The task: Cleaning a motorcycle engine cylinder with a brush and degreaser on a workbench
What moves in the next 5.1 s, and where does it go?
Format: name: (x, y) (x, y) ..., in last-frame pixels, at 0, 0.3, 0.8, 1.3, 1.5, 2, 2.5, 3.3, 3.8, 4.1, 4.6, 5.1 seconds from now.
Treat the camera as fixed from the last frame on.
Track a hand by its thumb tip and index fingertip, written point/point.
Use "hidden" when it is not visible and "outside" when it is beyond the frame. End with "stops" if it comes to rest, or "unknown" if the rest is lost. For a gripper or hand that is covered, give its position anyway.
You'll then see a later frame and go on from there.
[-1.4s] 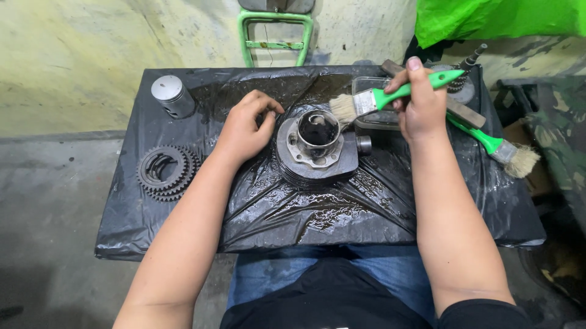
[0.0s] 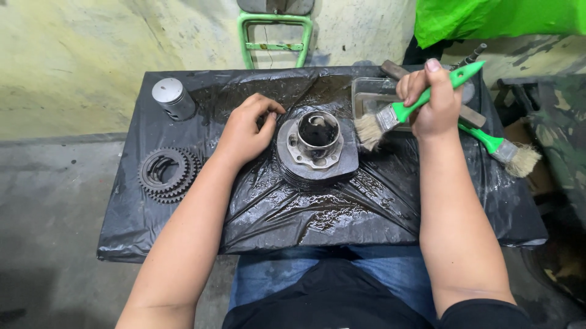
green-handled paintbrush: (412, 103) (401, 120) (402, 114) (423, 94) (392, 84) (380, 76) (409, 96) (427, 110) stops
flat rusty metal bar: (435, 95) (435, 95) (435, 95) (435, 95) (435, 95) (435, 95) (435, 95) (427, 81) (451, 50) (428, 53) (431, 42) (411, 55)
left hand: (272, 116)/(282, 113) (274, 114)/(283, 110) (274, 114)/(283, 111) (265, 103)/(273, 95) (260, 98)/(266, 90) (258, 95)/(260, 82) (250, 93)/(253, 82) (243, 89)/(247, 78) (240, 91)/(246, 80) (242, 92)/(245, 82) (248, 95)/(250, 83) (256, 99)/(263, 89)
right hand: (429, 64)/(412, 103) (409, 75)/(402, 118) (408, 72)/(398, 113) (425, 61)/(403, 89) (394, 70)/(387, 69) (394, 63)/(394, 74) (444, 59)/(457, 62) (435, 90)/(441, 81) (463, 53)/(436, 82) (418, 66)/(410, 97) (402, 70)/(380, 95) (394, 71)/(370, 103)

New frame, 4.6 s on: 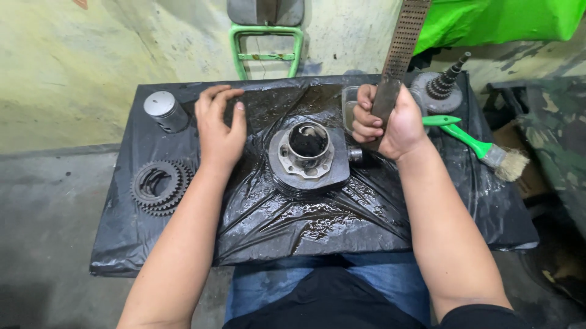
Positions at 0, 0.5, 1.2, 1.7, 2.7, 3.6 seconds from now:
flat rusty metal bar: (396, 66) (384, 74) (342, 95) (325, 160) (323, 145) (317, 140)
left hand: (239, 106)/(241, 95) (248, 110)/(254, 100) (249, 109)/(258, 102) (255, 112)/(263, 107) stops
right hand: (388, 79)/(368, 104) (381, 80)/(360, 112) (370, 96)/(363, 101) (349, 129)/(364, 127) (354, 116)/(357, 93) (352, 112)/(353, 83)

